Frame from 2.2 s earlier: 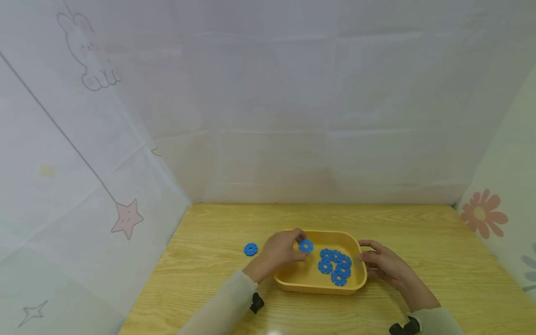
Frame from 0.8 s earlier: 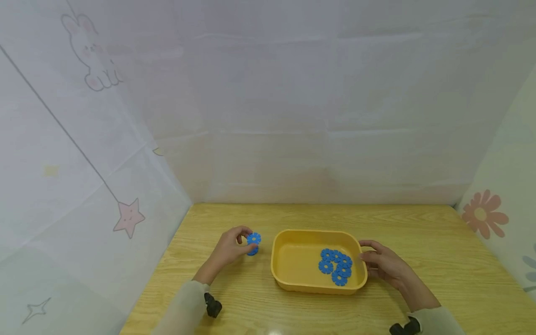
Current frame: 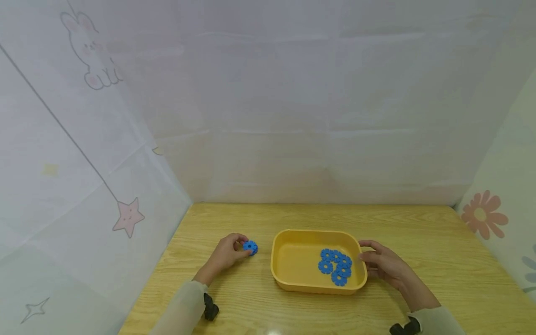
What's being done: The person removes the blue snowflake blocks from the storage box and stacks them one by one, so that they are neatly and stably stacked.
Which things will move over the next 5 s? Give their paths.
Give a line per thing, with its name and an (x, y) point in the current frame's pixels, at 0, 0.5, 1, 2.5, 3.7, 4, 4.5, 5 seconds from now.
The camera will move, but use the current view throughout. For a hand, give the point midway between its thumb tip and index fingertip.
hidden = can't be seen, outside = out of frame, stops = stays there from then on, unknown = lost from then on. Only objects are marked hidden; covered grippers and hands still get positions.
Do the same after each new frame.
left hand: (243, 248) (245, 248) (245, 248) (309, 246) (321, 257) stops

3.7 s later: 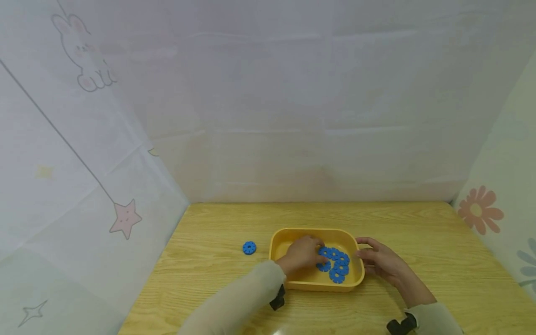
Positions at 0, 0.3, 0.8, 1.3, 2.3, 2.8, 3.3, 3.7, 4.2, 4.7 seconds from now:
blue snowflake block: (325, 252) (325, 252) (324, 253) (326, 252) (302, 242) (284, 241) (269, 239) (259, 238) (250, 241) (249, 244)
left hand: (319, 255) (319, 256) (319, 258) (322, 257) (297, 245) (279, 243) (264, 240) (253, 240) (244, 241) (243, 246)

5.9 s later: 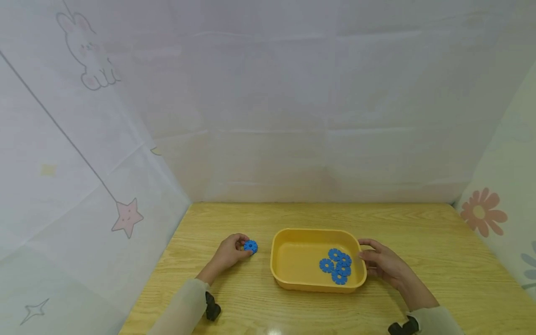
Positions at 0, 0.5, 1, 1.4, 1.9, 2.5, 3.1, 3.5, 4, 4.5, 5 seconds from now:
blue snowflake block: (326, 265) (326, 265) (326, 265) (326, 265) (326, 265) (326, 265) (326, 265) (327, 266) (326, 266) (318, 256) (302, 247)
left hand: (244, 247) (246, 240) (274, 232) (295, 241) (311, 251) (318, 262) (320, 267) (321, 269) (320, 270) (313, 259) (297, 250)

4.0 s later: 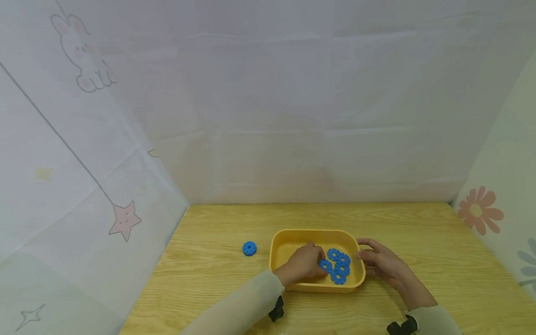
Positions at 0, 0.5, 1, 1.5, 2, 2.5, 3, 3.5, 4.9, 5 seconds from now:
blue snowflake block: (325, 266) (318, 256) (301, 248) (283, 244) (265, 241) (252, 240) (246, 243) stops
left hand: (319, 270) (312, 259) (296, 251) (277, 246) (261, 243) (246, 242) (241, 244) stops

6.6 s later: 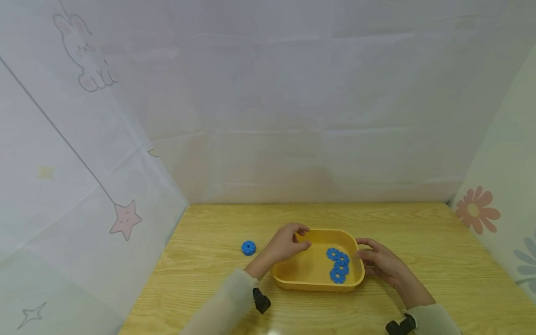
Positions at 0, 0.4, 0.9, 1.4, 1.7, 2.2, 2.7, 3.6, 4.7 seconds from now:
blue snowflake block: (332, 253) (332, 253) (332, 253) (332, 253) (332, 253) (333, 255) (334, 255) (328, 259) (294, 243)
left hand: (304, 238) (313, 243) (322, 253) (324, 255) (327, 255) (328, 257) (326, 259) (319, 263) (288, 246)

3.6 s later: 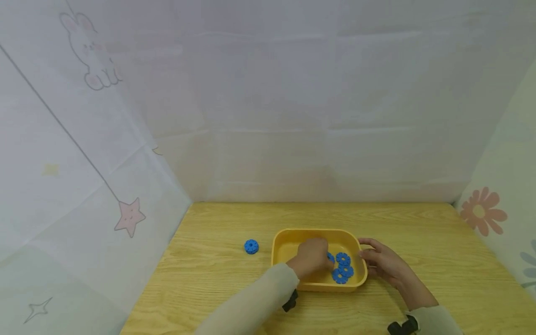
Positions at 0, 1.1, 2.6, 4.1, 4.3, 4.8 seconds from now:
blue snowflake block: (329, 259) (295, 243) (251, 242) stops
left hand: (320, 262) (290, 245) (246, 245) stops

